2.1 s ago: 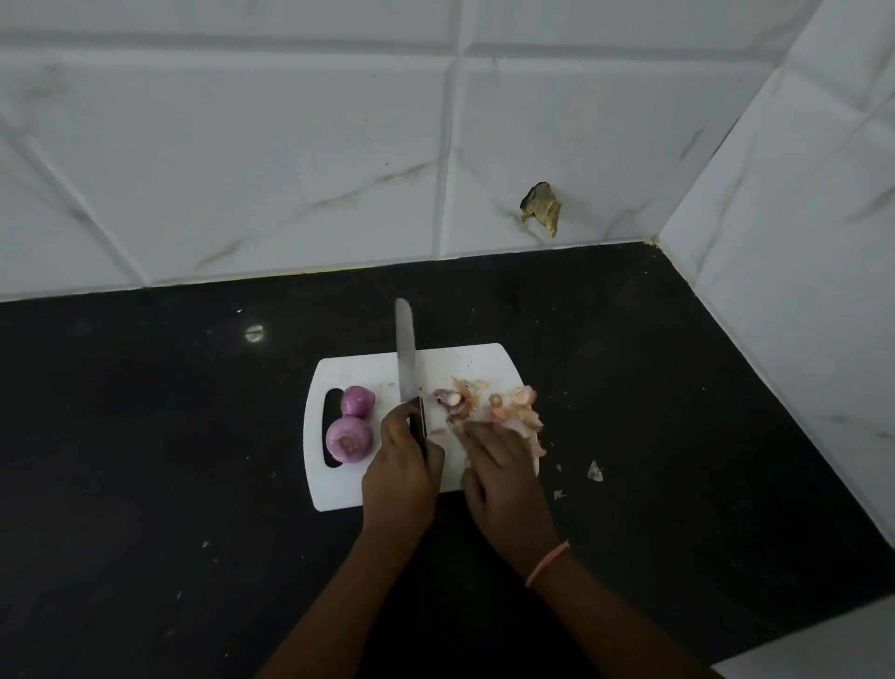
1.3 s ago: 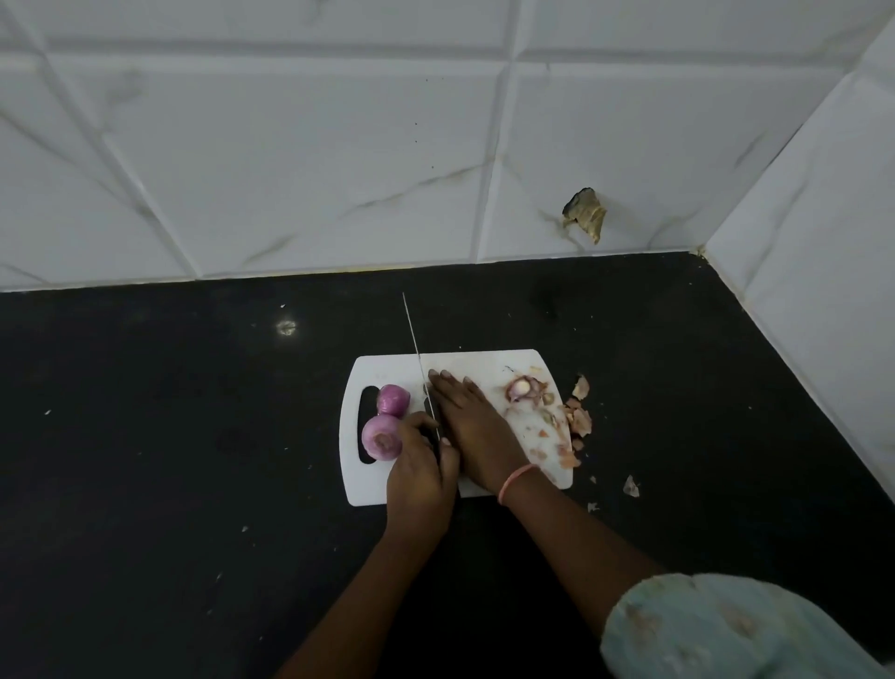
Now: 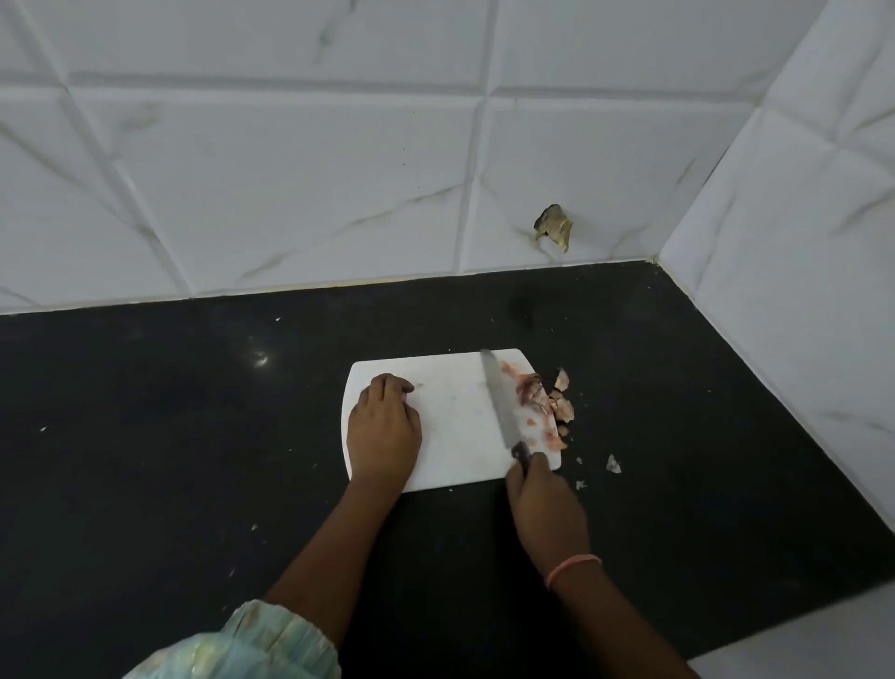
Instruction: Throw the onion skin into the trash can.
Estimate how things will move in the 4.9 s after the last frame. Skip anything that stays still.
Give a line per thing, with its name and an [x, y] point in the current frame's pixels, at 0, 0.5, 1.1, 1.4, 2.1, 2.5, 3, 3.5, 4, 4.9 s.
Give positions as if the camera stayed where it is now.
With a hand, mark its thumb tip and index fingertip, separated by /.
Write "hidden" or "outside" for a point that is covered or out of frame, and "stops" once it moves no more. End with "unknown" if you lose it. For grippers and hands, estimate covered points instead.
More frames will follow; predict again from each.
kitchen knife with black handle: [509, 428] [498, 429] [538, 421] [515, 455] [575, 423] [550, 418] [577, 419] [478, 427] stops
pile of onion skins: [543, 403] [544, 403] [582, 399] [583, 400] [603, 406] [598, 399] [600, 401] [590, 396] [590, 396] [578, 391]
small peeled red onion: hidden hidden [415, 390] [449, 386] [450, 393] [447, 390] [442, 390] [438, 395] [439, 388] [439, 388]
left hand: [399, 407]/[407, 394] [398, 408]/[406, 392] [413, 396]/[422, 382] [448, 389]/[453, 376] [451, 394]/[456, 377] [449, 397]/[457, 379] [443, 397]/[450, 380] [451, 400]/[447, 375] [548, 373]/[540, 341] [556, 385]/[552, 354]
right hand: [514, 457]/[522, 467] [509, 454]/[517, 464] [549, 453]/[551, 462] [529, 486]/[536, 498] [582, 451]/[588, 464] [555, 437]/[563, 447] [578, 442]/[585, 451] [516, 455]/[528, 447] [566, 423]/[617, 385] [584, 395]/[580, 394]

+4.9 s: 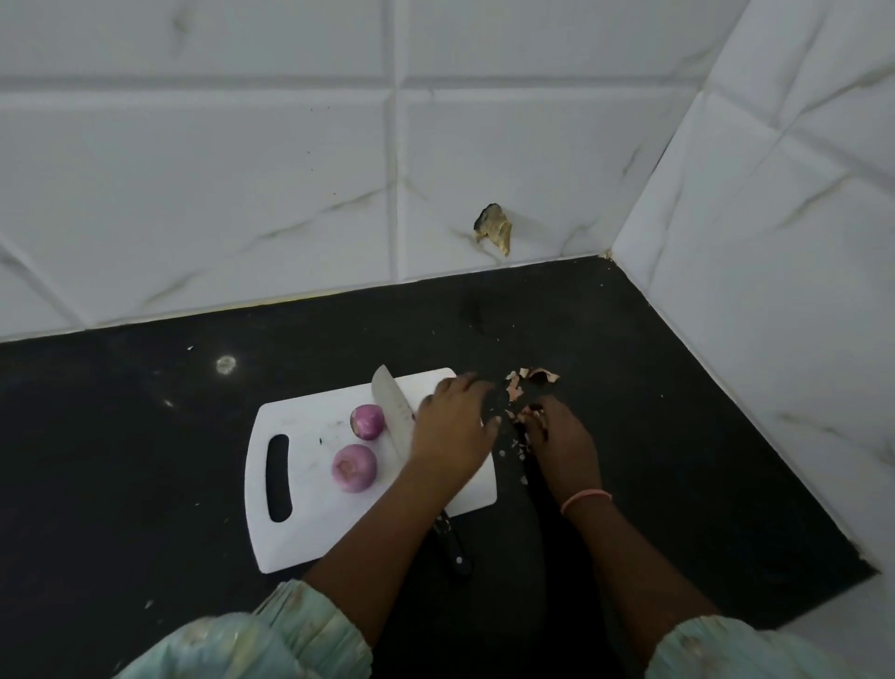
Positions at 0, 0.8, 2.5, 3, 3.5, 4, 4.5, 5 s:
pile of onion skins: [526, 406] [551, 474] hidden outside stops
small bunch of onion skin scraps: hidden hidden hidden [522, 456] [522, 456] [532, 457] [542, 459] [552, 460]
left hand: [495, 409]/[490, 374] [552, 434]/[573, 449] unknown
right hand: [529, 414]/[525, 412] [557, 438]/[540, 438] unknown

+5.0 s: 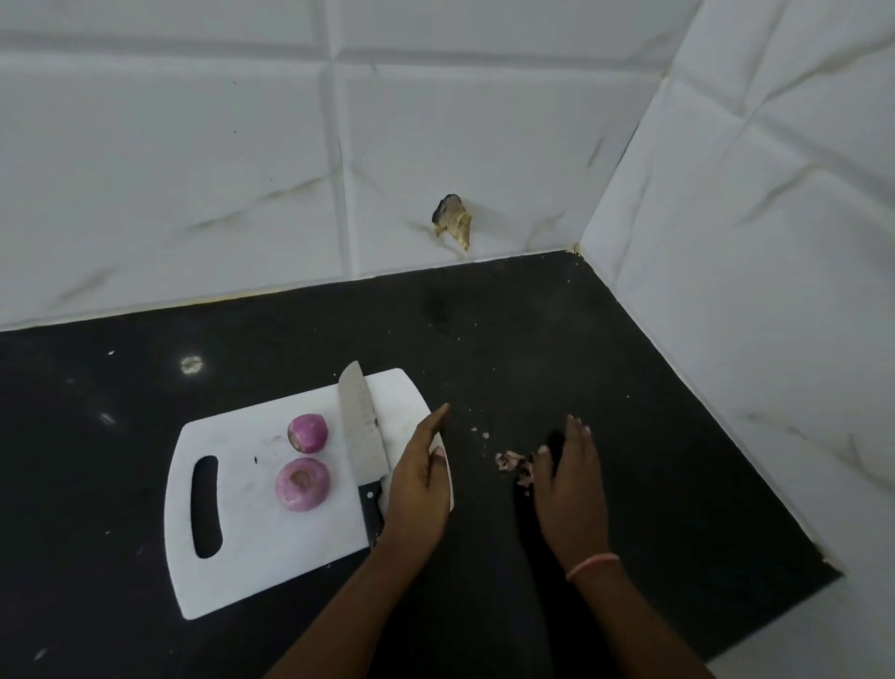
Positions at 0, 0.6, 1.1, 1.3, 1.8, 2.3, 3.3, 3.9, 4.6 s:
small bunch of onion skin scraps: [515, 466] [514, 478] [513, 489] [513, 493] [481, 482] [461, 476] [439, 500] [461, 606] outside
left hand: [434, 452]/[445, 404] [435, 458]/[449, 411] [440, 446]/[457, 409] [461, 447]/[479, 414] [481, 451]/[521, 448] [459, 438]/[493, 435] [429, 451]/[441, 478] [450, 573]/[487, 594] outside
right hand: [546, 444]/[566, 419] [482, 433]/[477, 405] [509, 530]/[496, 483] [508, 561]/[505, 529] [570, 457]/[579, 421] [574, 467]/[564, 427] [534, 518]/[507, 496] [511, 590]/[511, 580] outside

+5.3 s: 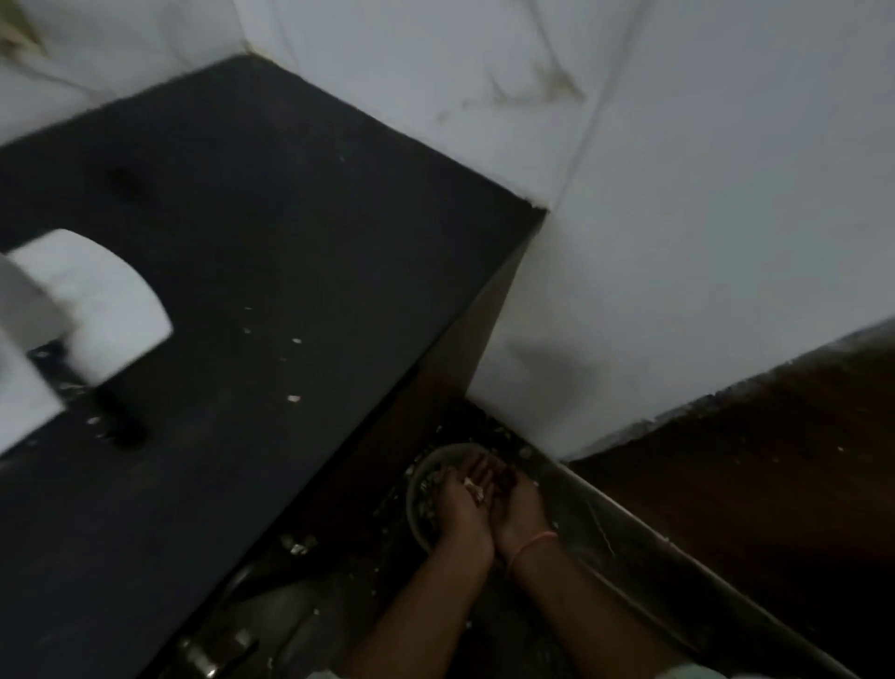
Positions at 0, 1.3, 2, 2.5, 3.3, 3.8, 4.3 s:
left hand: [469, 471]/[490, 458] [448, 364]/[478, 336] [160, 418]/[183, 376] [351, 495]/[396, 482] [351, 461]/[395, 442] [353, 456]/[393, 440] [392, 441]/[425, 420]
right hand: [502, 467]/[482, 458] [540, 382]/[542, 363] [292, 396]/[260, 349] [310, 404]/[257, 352] [309, 298]/[316, 252] [282, 448]/[237, 383] [431, 450]/[399, 449]

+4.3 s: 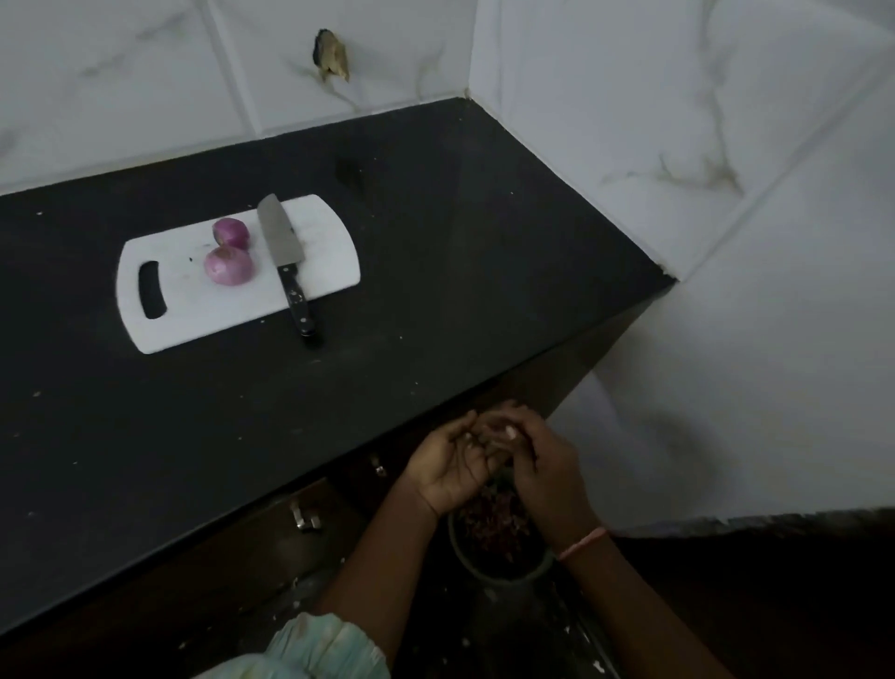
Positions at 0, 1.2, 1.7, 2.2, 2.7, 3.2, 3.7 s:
small peeled red onion: [231, 234] [231, 234] [231, 234] [231, 234] [231, 234] [231, 234] [212, 230]
left hand: [480, 420]/[510, 416] [522, 478]/[546, 496] unknown
right hand: [512, 434]/[490, 421] [536, 516]/[527, 499] [563, 480]/[539, 481] [597, 469]/[578, 459] [383, 247]/[371, 250] [264, 263]/[272, 237] [186, 263]/[216, 236]

